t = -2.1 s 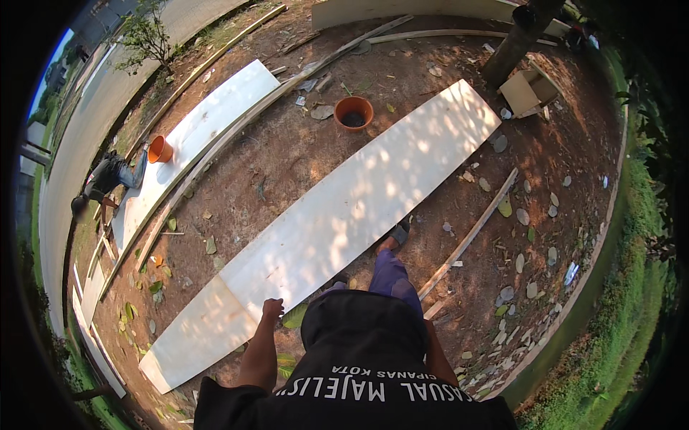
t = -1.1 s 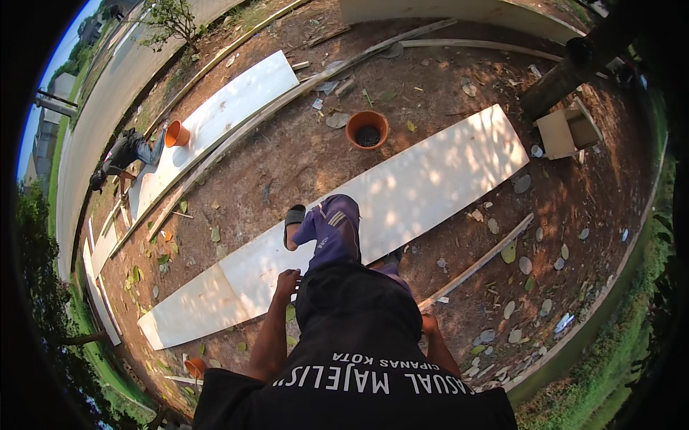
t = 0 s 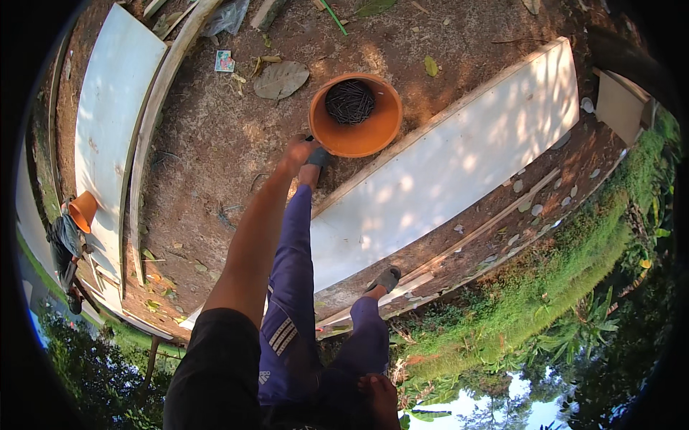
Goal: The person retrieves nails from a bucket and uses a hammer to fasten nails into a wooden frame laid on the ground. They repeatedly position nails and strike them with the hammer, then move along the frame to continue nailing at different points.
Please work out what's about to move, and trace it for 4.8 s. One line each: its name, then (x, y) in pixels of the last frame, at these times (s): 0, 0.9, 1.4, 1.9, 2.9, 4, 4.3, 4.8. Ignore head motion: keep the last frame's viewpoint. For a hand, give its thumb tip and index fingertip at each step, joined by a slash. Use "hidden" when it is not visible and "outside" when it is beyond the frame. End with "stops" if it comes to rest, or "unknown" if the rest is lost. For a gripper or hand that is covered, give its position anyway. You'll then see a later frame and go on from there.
orange plastic bucket of nails: (355, 114) (320, 128) (328, 363) (491, 340) (440, 401) stops
left hand: (319, 143)/(311, 139) (281, 144)/(282, 144) (303, 325)/(310, 330) (480, 335)/(477, 337) (440, 382)/(439, 380) (446, 377)/(443, 375) (441, 374)/(438, 373) (451, 380)/(448, 376)
right hand: (371, 379)/(365, 378) (370, 364)/(371, 360) (382, 322)/(380, 321) (372, 340)/(368, 337) (368, 355)/(367, 349) (376, 340)/(374, 337) (384, 352)/(384, 345) (392, 347)/(389, 345)

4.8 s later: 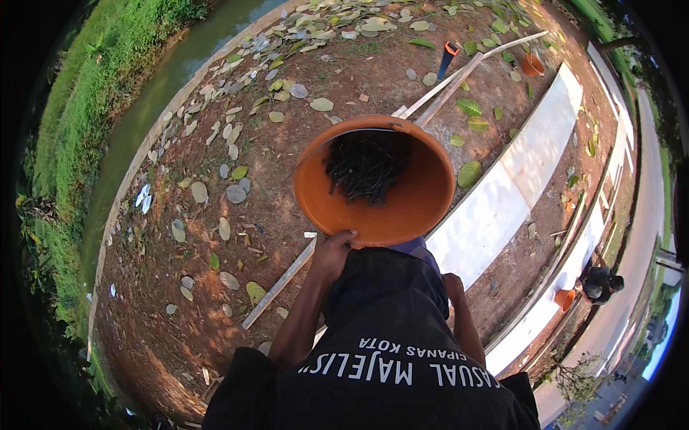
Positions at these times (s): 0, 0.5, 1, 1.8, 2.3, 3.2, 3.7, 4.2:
orange plastic bucket of nails: (374, 181) (384, 175) (404, 188) (402, 192) (400, 191) (415, 205) (415, 199) (414, 189)
left hand: (352, 233)/(349, 216) (360, 236)/(354, 215) (371, 245)/(371, 230) (367, 244)/(369, 231) (364, 243)/(366, 231) (376, 247)/(380, 238) (375, 241)/(380, 232) (376, 229)/(381, 222)
right hand: (438, 281)/(439, 279) (421, 272)/(417, 258) (415, 182)/(408, 167) (409, 182)/(408, 184) (416, 182)/(415, 184) (407, 173)/(407, 175) (410, 176)/(406, 175) (427, 163)/(428, 160)

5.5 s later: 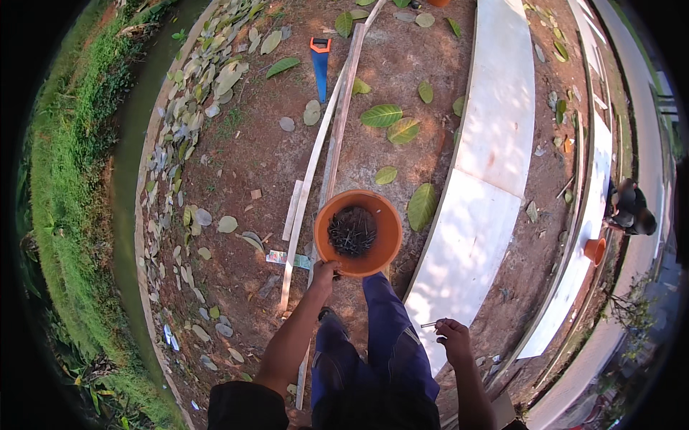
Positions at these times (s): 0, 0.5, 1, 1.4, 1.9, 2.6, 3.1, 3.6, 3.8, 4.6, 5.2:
orange plastic bucket of nails: (357, 232) (358, 170) (362, 174) stops
small bunch of metal nails: (431, 325) (444, 312) (520, 226) (579, 130) (566, 31) hidden hidden hidden hidden hidden hidden
left hand: (339, 260)/(340, 261) (354, 193)/(351, 199) (499, 190)/(501, 206) (581, 103)/(578, 132) (567, 27)/(565, 30) outside outside outside outside outside outside
right hand: (442, 326)/(440, 325) (454, 312)/(454, 313) (532, 222)/(525, 228) (584, 130)/(577, 136) (570, 33)/(568, 33) outside/(499, 1) outside/(490, 1) outside outside outside (441, 54)/(444, 60)

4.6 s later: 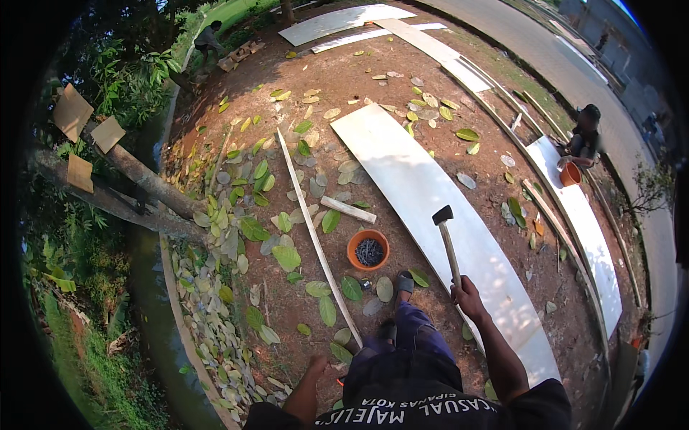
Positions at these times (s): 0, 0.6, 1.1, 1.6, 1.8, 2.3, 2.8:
small bunch of metal nails: hidden hidden hidden hidden hidden (559, 378) (553, 408)
wooden-handled hammer: (451, 256) hidden hidden hidden hidden hidden outside
left hand: (326, 357)/(326, 362) (386, 344)/(384, 348) (448, 352)/(443, 355) (467, 350)/(461, 349) (498, 338)/(495, 336) (559, 380)/(558, 379) (553, 409)/(551, 407)
right hand: (450, 287)/(451, 288) (462, 400)/(464, 396) (475, 410)/(475, 409) outside outside (444, 428)/(437, 427) outside

